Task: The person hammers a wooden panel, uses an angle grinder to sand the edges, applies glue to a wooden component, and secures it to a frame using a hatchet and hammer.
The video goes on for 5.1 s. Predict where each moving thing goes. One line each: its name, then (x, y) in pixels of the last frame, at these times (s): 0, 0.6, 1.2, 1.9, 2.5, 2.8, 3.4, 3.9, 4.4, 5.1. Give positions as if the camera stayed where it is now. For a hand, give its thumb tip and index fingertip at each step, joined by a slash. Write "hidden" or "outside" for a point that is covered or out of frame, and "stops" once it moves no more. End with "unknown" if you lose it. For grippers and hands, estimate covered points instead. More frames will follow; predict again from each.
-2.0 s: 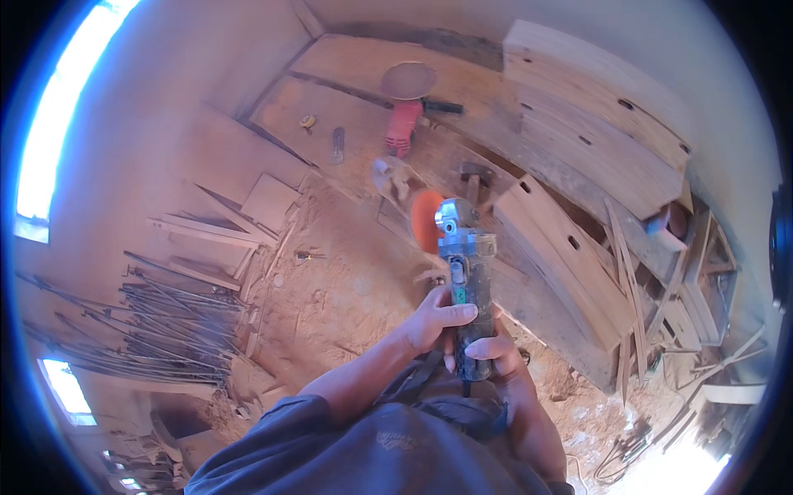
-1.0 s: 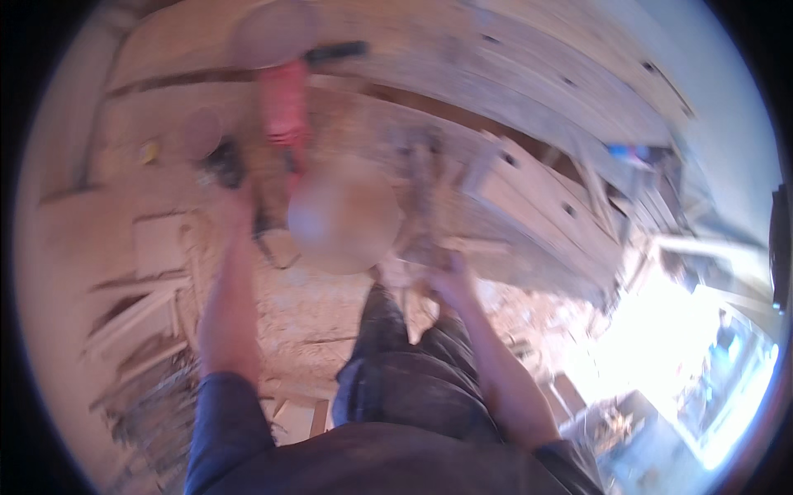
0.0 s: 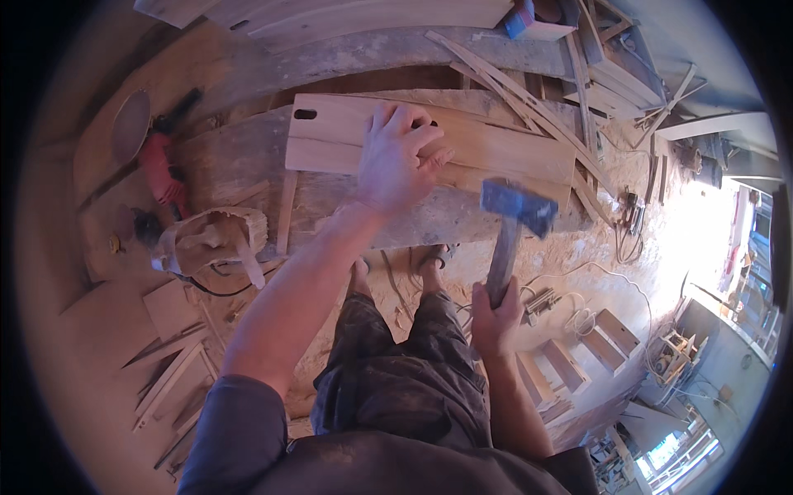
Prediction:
hatchet with wooden handle: (508, 241) (510, 209) (500, 224) (519, 237) (504, 217) (555, 226) (538, 214) (562, 232) (558, 229) (571, 227)
left hand: (440, 150)/(440, 138) (447, 164)/(442, 158) (445, 166)/(440, 163) (440, 163)/(437, 161) (444, 163)/(440, 159) (447, 164)/(443, 157) (441, 161)/(439, 157) (440, 162)/(438, 159) stops
right hand: (478, 286)/(489, 288) (493, 266)/(508, 253) (493, 275)/(510, 261) (494, 262)/(503, 261) (489, 241)/(507, 228) (511, 243)/(533, 231) (515, 241)/(532, 227) (532, 239)/(548, 231) (536, 248)/(550, 239) (547, 246)/(561, 239)

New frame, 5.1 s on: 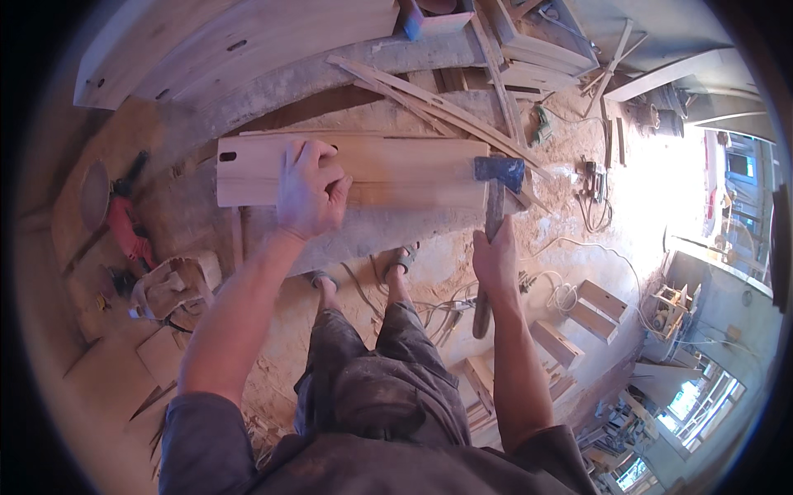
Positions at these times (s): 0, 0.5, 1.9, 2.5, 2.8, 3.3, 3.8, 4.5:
hatchet with wooden handle: (494, 213) (497, 220) (406, 215) (387, 217) (384, 216) (442, 219) (495, 219) (325, 311)
left hand: (346, 181)/(338, 183) (348, 187)/(344, 187) (349, 190)/(344, 190) (348, 190)/(344, 191) (346, 191)/(343, 192) (344, 188)/(341, 189) (344, 185)/(338, 189) (219, 359)/(210, 354)
right hand: (478, 236)/(494, 226) (479, 230)/(495, 223) (412, 239)/(427, 221) (397, 239)/(410, 224) (397, 240)/(412, 223) (441, 240)/(457, 225) (482, 234)/(492, 230) (357, 316)/(361, 309)

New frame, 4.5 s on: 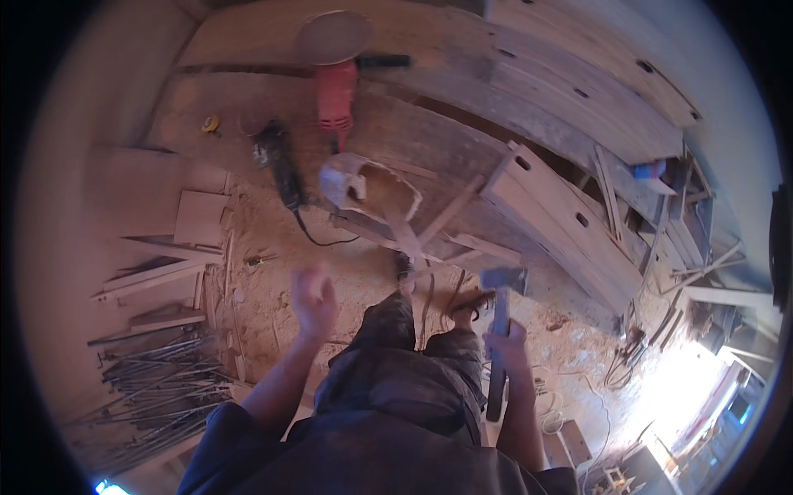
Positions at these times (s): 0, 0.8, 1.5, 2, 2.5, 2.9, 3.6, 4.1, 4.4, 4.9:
dark angle grinder with orange disc: (278, 161) (269, 162) (590, 443) (609, 385) (601, 308) (608, 313) (614, 312) (626, 331) (626, 341) (632, 344)
hatchet with wooden handle: (501, 318) (451, 194) (457, 202) stops
left hand: (328, 285)/(326, 274) (297, 179)/(292, 184) (510, 364)/(527, 350) (580, 370)/(579, 369) (573, 328)/(570, 324) (579, 348)/(577, 339) (578, 339)/(576, 335) (589, 359)/(588, 347) (593, 369)/(593, 358) (594, 367)/(593, 354)
right hand: (485, 334)/(490, 331) (463, 264)/(473, 253) (506, 426)/(511, 366) (539, 401)/(555, 373) (527, 347)/(537, 331) (539, 362)/(551, 344) (541, 359)/(552, 342) (559, 371)/(568, 358) (567, 382)/(573, 366) (564, 378)/(571, 366)

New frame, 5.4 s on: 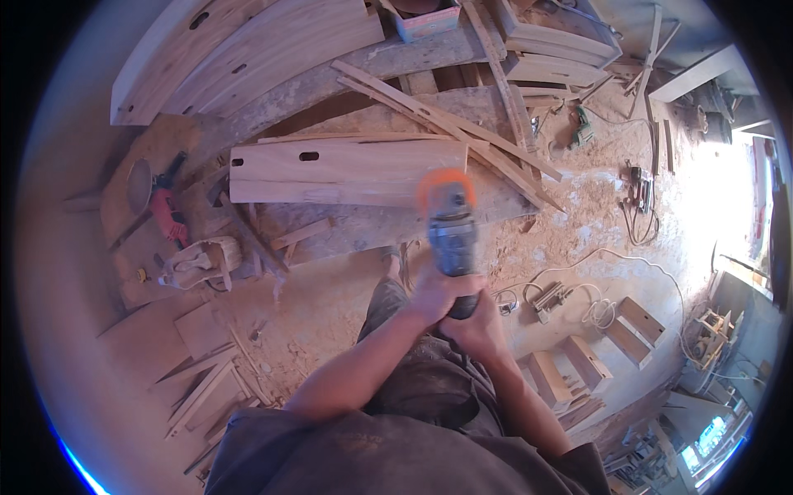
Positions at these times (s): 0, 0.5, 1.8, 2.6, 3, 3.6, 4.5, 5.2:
dark angle grinder with orange disc: (452, 240) (430, 241) (401, 227) (421, 239) (340, 232) (359, 235) (491, 233) (483, 252)
left hand: (480, 282)/(475, 268) (461, 279)/(457, 268) (436, 262)/(435, 258) (453, 280)/(447, 268) (381, 259)/(380, 254) (395, 265)/(395, 254) (513, 268)/(494, 258) (501, 279)/(481, 263)
right hand: (440, 315)/(460, 289) (425, 315)/(446, 287) (408, 308)/(424, 273) (421, 321)/(437, 296) (365, 305)/(386, 274) (379, 306)/(393, 260) (479, 311)/(467, 290) (481, 323)/(466, 303)

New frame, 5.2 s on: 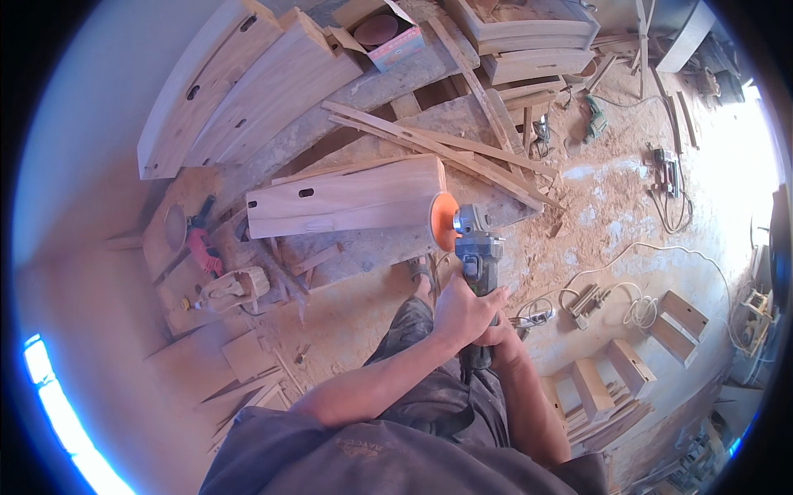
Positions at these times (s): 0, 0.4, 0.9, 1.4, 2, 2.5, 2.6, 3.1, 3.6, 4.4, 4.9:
dark angle grinder with orange disc: (477, 262) (481, 266) (480, 265) (485, 260) (477, 249) (477, 240) (460, 238) (479, 243) (442, 216) (334, 240) (452, 227)
left hand: (498, 288)/(479, 273) (505, 294)/(482, 281) (504, 298)/(476, 277) (510, 293)/(480, 271) (500, 293)/(489, 271) (496, 287)/(493, 271) (483, 285)/(480, 274) (497, 291)/(492, 278) (468, 256)/(467, 249) (362, 264)/(364, 259) (458, 275)/(454, 273)
right hand: (475, 333)/(463, 314) (484, 337)/(466, 315) (477, 342)/(461, 314) (500, 327)/(468, 308) (464, 327)/(466, 315) (457, 319)/(470, 296) (446, 317)/(460, 286) (459, 327)/(474, 306) (434, 294)/(445, 279) (363, 303)/(373, 278) (427, 312)/(435, 303)

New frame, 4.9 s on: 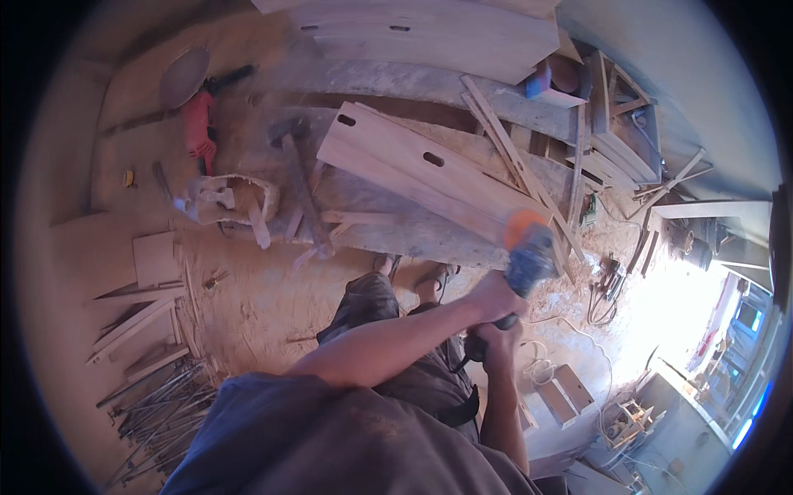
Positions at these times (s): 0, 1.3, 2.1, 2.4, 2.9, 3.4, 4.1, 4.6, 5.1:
dark angle grinder with orange disc: (525, 266) (252, 307) (183, 175) (188, 172) (166, 167) stops
wooden panel assembly with two slots: (434, 178) (434, 178) (434, 178) (434, 178) (437, 182) (425, 200) (422, 204) (422, 204) (440, 196)
long thin wooden strip: (517, 163) (517, 163) (517, 163) (517, 163) (517, 163) (517, 163) (550, 177) (476, 180) (504, 168)
left hand: (523, 308)/(511, 302) (282, 322)/(292, 297) (198, 182)/(194, 186) (204, 186)/(191, 188) (317, 189)/(309, 164) (451, 174)/(450, 149) (448, 177)/(449, 157) (451, 174)/(451, 137) (459, 175)/(459, 151)
right hand: (477, 325)/(480, 317) (375, 326)/(369, 305) (407, 359)/(418, 349) (425, 355)/(437, 346) (515, 215)/(526, 197) (546, 251)/(552, 240) (571, 261)/(568, 255) (529, 266)/(523, 268) (539, 259)/(529, 260)

